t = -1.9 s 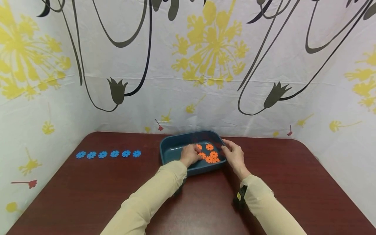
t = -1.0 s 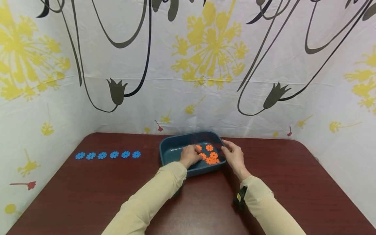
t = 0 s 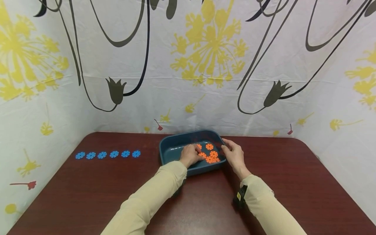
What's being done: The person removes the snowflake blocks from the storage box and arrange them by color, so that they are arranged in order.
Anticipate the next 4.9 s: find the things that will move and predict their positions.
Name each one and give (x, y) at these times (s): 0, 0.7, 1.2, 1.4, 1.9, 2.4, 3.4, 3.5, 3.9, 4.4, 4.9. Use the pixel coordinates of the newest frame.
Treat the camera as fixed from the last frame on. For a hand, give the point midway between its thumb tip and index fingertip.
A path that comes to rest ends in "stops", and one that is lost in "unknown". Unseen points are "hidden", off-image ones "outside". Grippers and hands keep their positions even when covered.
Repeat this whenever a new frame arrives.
orange snowflake block: (202, 155) (203, 155) (202, 154) (202, 153) (201, 148) (174, 147) (133, 163) stops
left hand: (206, 156) (206, 156) (206, 155) (206, 153) (206, 147) (177, 145) (135, 161) (135, 161) (135, 163) stops

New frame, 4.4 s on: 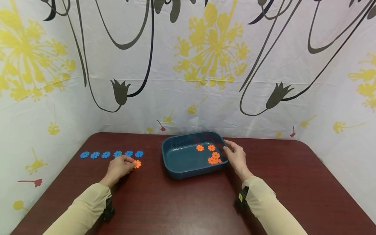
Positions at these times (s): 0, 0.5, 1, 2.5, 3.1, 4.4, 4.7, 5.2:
left hand: (138, 165) (137, 165) (155, 153) (215, 158) (216, 159) stops

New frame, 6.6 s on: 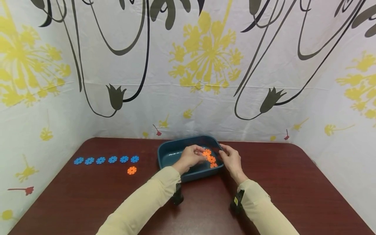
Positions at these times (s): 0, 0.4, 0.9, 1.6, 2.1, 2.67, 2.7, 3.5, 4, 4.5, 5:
orange snowflake block: (206, 154) (199, 154) (186, 153) (157, 157) (133, 162) (120, 166) (120, 166) (119, 170) stops
left hand: (209, 155) (203, 153) (188, 152) (159, 156) (134, 160) (121, 165) (121, 165) (120, 169) (120, 170) (120, 169) (142, 157)

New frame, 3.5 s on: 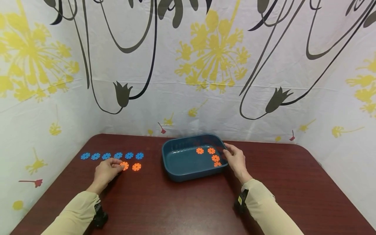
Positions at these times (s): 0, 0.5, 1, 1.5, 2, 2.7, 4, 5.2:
left hand: (125, 165) (125, 166) (125, 166) (147, 155) (186, 150) (214, 158) (221, 165) (220, 165)

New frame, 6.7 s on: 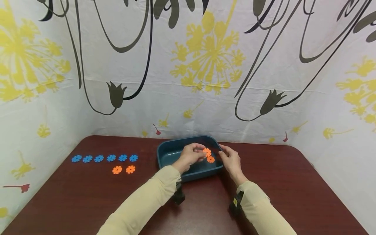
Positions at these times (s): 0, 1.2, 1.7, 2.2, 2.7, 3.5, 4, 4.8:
orange snowflake block: (207, 153) (164, 149) (133, 152) (109, 162) (105, 166) (105, 169) stops
left hand: (210, 151) (165, 148) (134, 151) (109, 161) (107, 165) (106, 168) (105, 169) (110, 161)

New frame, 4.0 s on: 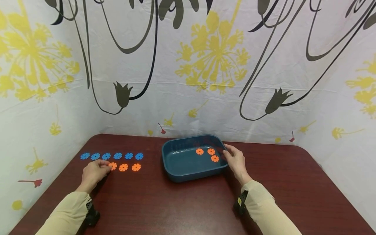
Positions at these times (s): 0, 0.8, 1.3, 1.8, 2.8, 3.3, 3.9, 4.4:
left hand: (112, 167) (117, 159) (150, 148) (181, 146) (214, 151) (218, 152) (219, 154) (219, 157)

